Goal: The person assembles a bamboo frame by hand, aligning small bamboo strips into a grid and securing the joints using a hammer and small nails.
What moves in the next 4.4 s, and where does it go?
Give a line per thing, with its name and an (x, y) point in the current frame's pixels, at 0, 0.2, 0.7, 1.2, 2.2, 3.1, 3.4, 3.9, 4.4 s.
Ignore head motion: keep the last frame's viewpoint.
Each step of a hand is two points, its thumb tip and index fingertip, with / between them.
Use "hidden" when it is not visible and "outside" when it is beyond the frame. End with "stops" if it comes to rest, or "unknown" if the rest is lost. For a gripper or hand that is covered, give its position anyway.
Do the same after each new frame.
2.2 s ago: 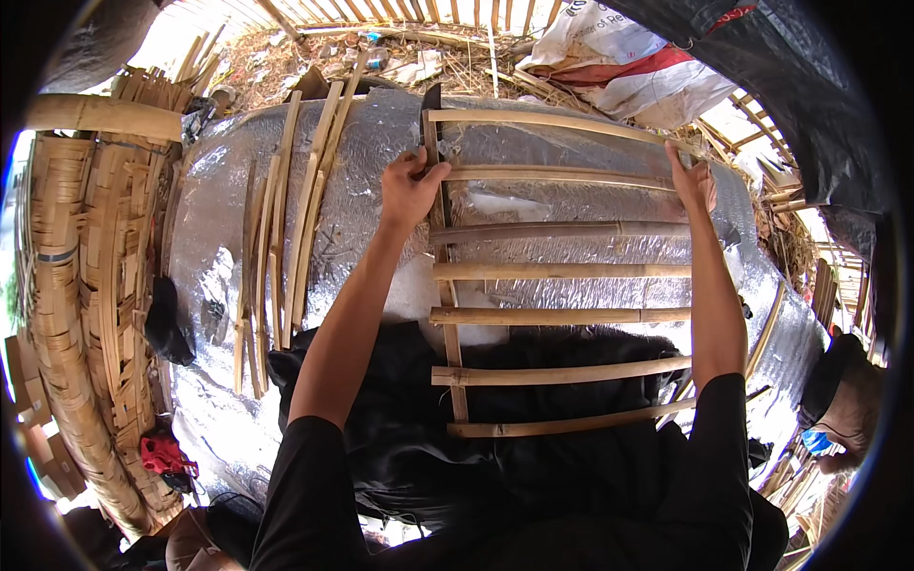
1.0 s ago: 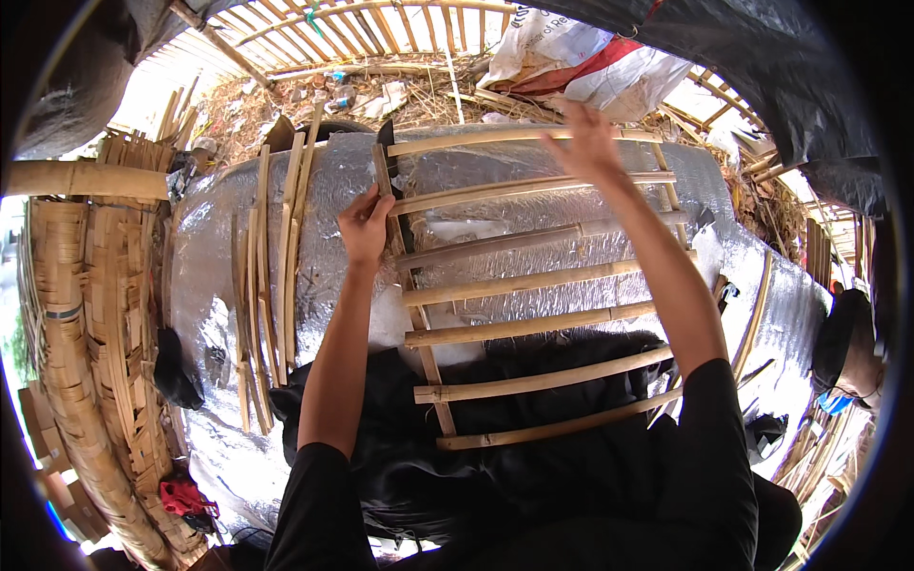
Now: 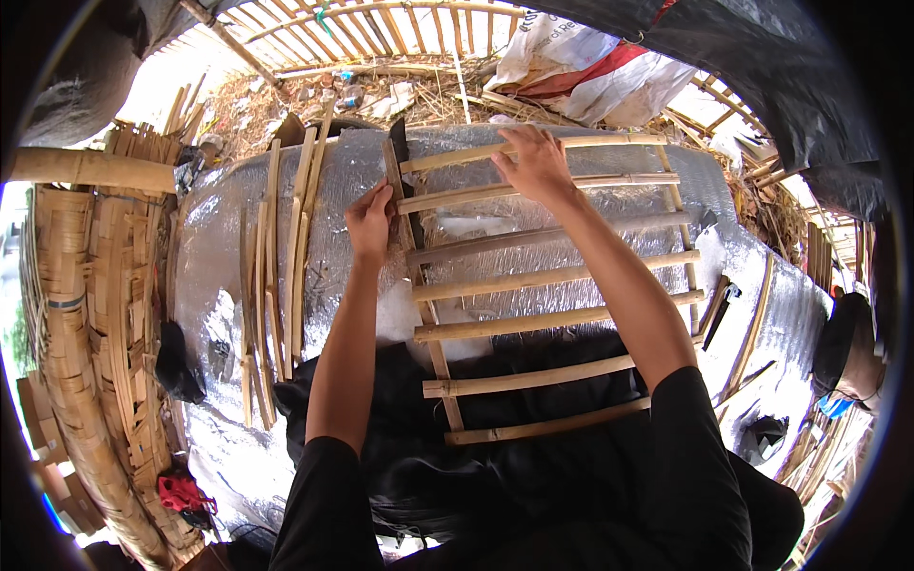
bamboo slat frame: (551, 276) (552, 277) (552, 277) (552, 277) (566, 248) (550, 228) (552, 230) (563, 229) (555, 229)
left hand: (389, 189)/(389, 180) (390, 188)/(391, 181) (382, 268)/(384, 258) (390, 272)/(394, 269) (401, 276)/(406, 261) (372, 273)/(387, 270) (382, 274)/(396, 272) (391, 275)/(404, 278) (388, 273)/(401, 270)
right hand: (498, 154)/(503, 130) (509, 189)/(516, 157) (529, 255)/(536, 225) (529, 253)/(536, 221) (698, 227)/(690, 232) (710, 188)/(704, 201) (718, 189)/(710, 202) (732, 185)/(722, 198) (723, 185)/(713, 200)

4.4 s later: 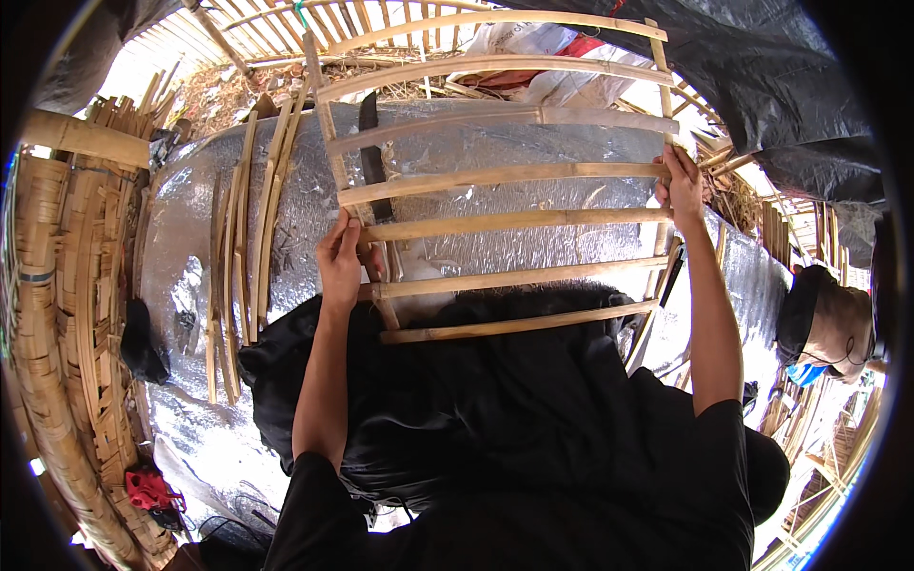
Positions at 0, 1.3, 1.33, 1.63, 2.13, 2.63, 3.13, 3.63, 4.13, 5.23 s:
bamboo slat frame: (511, 174) (501, 172) (500, 171) (502, 173) (506, 175) (508, 173) (507, 179) (491, 204) (488, 214) (501, 218)
left hand: (356, 221)/(369, 220) (341, 211)/(357, 218) (344, 210)/(359, 219) (352, 210)/(365, 220) (324, 172)/(336, 177) (290, 34)/(303, 33) (295, 33)/(306, 37) (334, 76)/(338, 79) (332, 187)/(319, 177) (371, 300)/(374, 296)
right hand: (668, 147)/(660, 162) (653, 141)/(645, 158) (652, 142)/(645, 160) (649, 144)/(644, 161) (652, 140)/(647, 158) (666, 138)/(658, 158) (652, 149)/(644, 156) (616, 190)/(619, 159) (565, 206)/(557, 195) (617, 193)/(615, 203)

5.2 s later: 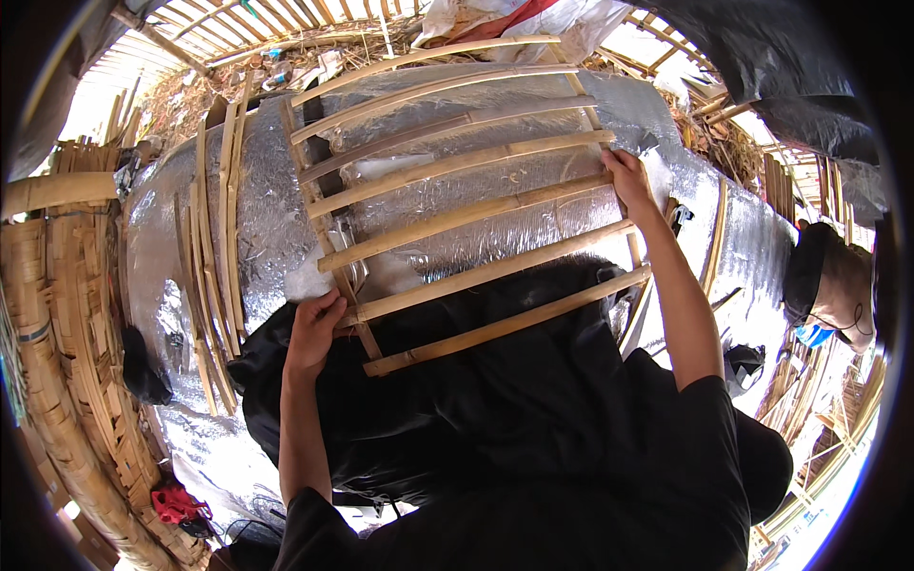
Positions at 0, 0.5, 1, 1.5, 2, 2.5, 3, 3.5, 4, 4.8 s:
bamboo slat frame: (471, 193) (469, 183) (461, 177) (463, 165) (469, 157) (474, 161) (475, 173) (470, 182) (484, 193) (518, 195)
left hand: (342, 299)/(346, 293) (324, 285)/(326, 281) (304, 179)/(301, 184) (300, 168)/(293, 167) (285, 177)/(271, 165) (268, 171)/(269, 173) (305, 167)/(297, 175) (315, 175)/(310, 183) (342, 184)/(332, 179) (359, 183)/(336, 194)
right hand: (603, 152)/(602, 162) (605, 145)/(611, 151) (573, 96)/(596, 94) (591, 93)/(609, 95) (629, 91)/(627, 82) (633, 94)/(623, 83) (615, 109)/(614, 105) (606, 120)/(607, 121) (625, 134)/(628, 133) (639, 131)/(643, 133)

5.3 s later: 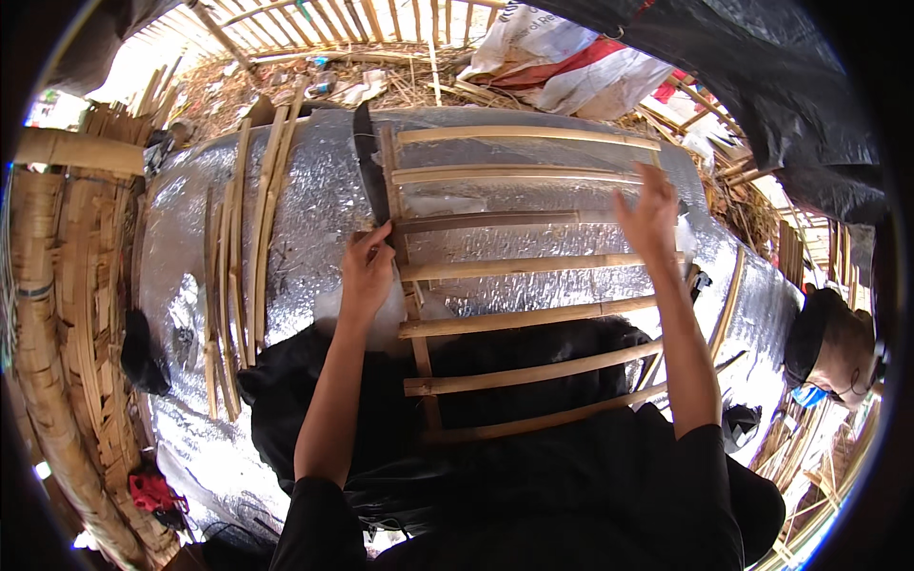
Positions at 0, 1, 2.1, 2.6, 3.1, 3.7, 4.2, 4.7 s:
bamboo slat frame: (540, 264) (555, 261) (564, 261) (561, 263) (556, 266) stops
dark-bladed machete: (377, 196) (376, 200) (388, 195) (402, 196) (406, 181) stops
left hand: (385, 247)/(385, 227) (399, 263)/(390, 247) (398, 305)/(389, 241) (391, 295)/(388, 244) (403, 263)/(394, 235) (394, 261)/(386, 238) (403, 258)/(392, 242) (400, 239)/(395, 240)
right hand: (614, 195)/(630, 167) (413, 225)/(415, 215) (415, 228)/(415, 219) (413, 233)/(415, 217) (436, 228)/(448, 228) (433, 228)/(444, 231) stops

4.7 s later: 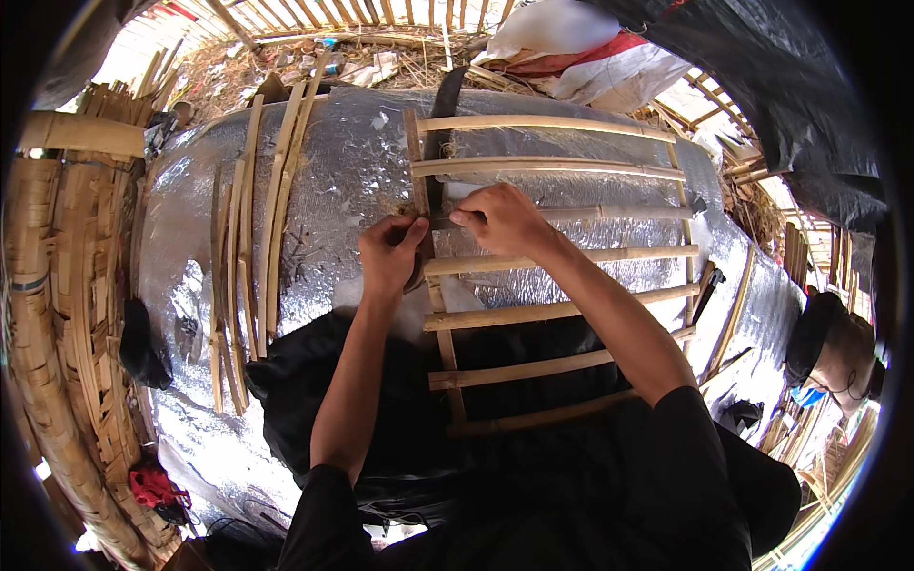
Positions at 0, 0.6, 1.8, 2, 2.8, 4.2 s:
bamboo slat frame: (567, 258) (570, 258) (591, 241) (578, 243) (573, 251) (573, 251)
black claw hammer: (707, 294) (707, 294) (707, 294) (707, 294) (698, 316) (489, 209)
left hand: (425, 224)/(418, 225) (409, 223)/(403, 218) (381, 207)/(368, 206) (375, 203)/(368, 203) (262, 250)/(256, 243) (438, 239)/(429, 220)
right hand: (456, 216)/(468, 219) (504, 170)/(514, 151) (686, 419)/(700, 415) (714, 372)/(729, 366) (698, 299)/(706, 281) (466, 232)/(469, 222)

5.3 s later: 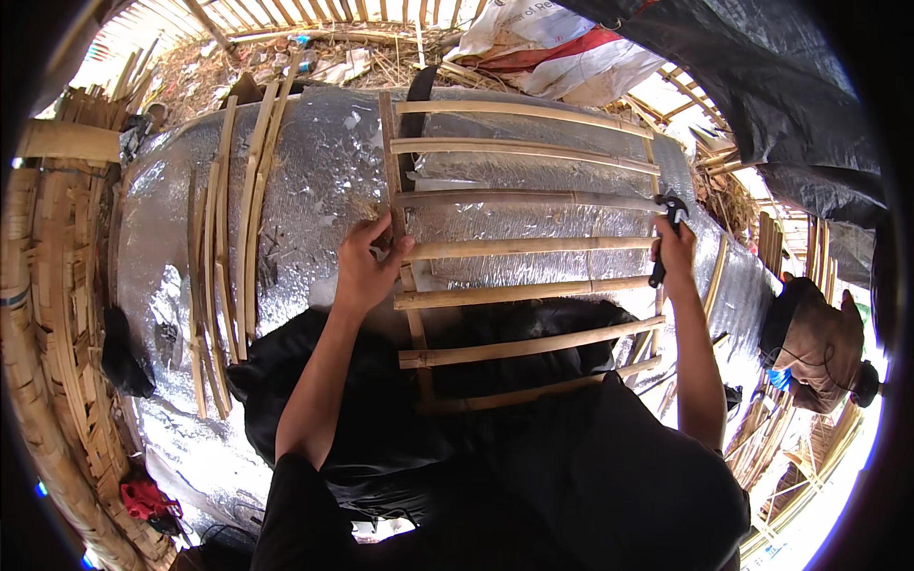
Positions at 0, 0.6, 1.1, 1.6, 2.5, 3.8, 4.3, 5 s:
bamboo slat frame: (536, 246) (529, 241) (532, 249) (536, 252) (537, 260) (555, 213) (643, 163) (498, 186)
black claw hammer: (665, 240) (679, 213) (658, 187) (658, 192) (669, 187) (714, 140) (608, 91) (429, 60)
left hand: (410, 236)/(392, 210) (383, 183)/(363, 171) (399, 153)/(369, 150) (398, 149)/(383, 155) (381, 159)/(376, 160) (370, 178)/(375, 168) (506, 263)/(512, 246) (482, 351)/(489, 350)
right hand: (655, 218)/(656, 222) (674, 190)/(670, 189) (652, 162)/(656, 167) (652, 168)/(653, 178) (659, 163)/(662, 166) (703, 111)/(706, 121) unknown

